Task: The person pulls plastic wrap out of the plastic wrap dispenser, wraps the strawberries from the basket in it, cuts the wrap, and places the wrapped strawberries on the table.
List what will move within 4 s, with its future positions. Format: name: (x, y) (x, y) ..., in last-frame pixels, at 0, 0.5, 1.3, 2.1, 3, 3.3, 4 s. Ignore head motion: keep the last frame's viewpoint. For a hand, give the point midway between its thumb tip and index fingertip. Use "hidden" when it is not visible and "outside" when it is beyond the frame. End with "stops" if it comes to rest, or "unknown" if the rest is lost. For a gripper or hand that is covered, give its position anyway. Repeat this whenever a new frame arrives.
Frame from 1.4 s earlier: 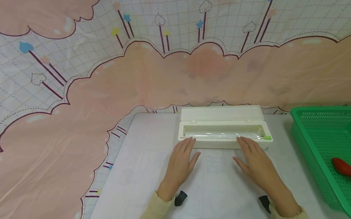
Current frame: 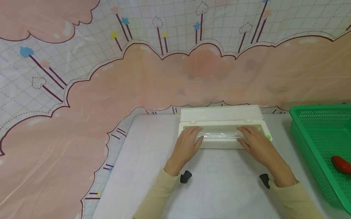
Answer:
right hand: (234, 134) (235, 134) (235, 138) (234, 136) (227, 132) stops

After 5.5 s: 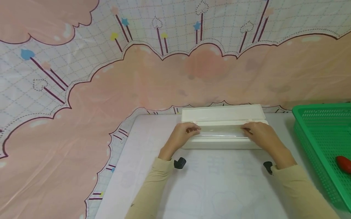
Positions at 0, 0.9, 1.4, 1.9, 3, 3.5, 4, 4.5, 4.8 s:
clear plastic wrap: (221, 131) (222, 132) (222, 131) (222, 130) (223, 127) (226, 124) (227, 123) stops
left hand: (196, 131) (190, 132) (188, 130) (187, 127) (186, 122) (189, 117) (189, 115) (187, 114) (186, 113)
right hand: (238, 130) (246, 132) (248, 130) (249, 128) (253, 121) (260, 119) (263, 118) (265, 116) (268, 114)

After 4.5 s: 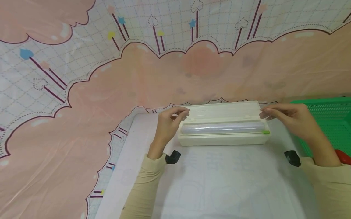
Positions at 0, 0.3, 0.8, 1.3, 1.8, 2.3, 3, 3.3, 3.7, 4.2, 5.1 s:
clear plastic wrap: (224, 118) (225, 117) (225, 116) (226, 115) (225, 114) (225, 114) (226, 114) (226, 116) (226, 119) (227, 127) (227, 148)
left hand: (184, 112) (184, 110) (182, 109) (180, 108) (178, 107) (174, 105) (173, 105) (173, 108) (173, 112) (174, 116) (181, 145)
right hand: (261, 112) (263, 110) (267, 106) (271, 102) (272, 101) (274, 99) (279, 99) (277, 102) (278, 105) (278, 115) (275, 147)

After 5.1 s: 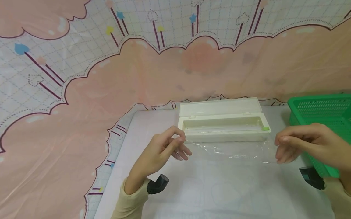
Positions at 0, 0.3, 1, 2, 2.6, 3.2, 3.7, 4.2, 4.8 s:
clear plastic wrap: (228, 145) (229, 155) (228, 165) (225, 166) (225, 167) (226, 168) stops
left hand: (181, 142) (185, 152) (189, 166) (192, 174) (196, 181) (195, 192) (194, 189) (196, 187) (198, 189)
right hand: (276, 143) (271, 153) (260, 171) (251, 183) (250, 184) (247, 172) (249, 182) (253, 192) (252, 195)

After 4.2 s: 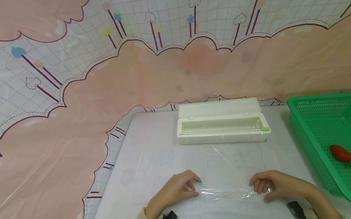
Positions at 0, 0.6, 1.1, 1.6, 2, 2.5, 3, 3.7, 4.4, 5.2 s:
right hand: (254, 193) (252, 196) (250, 192) (248, 191) (248, 190) (248, 188) (250, 186) (264, 169) (286, 153) (305, 138)

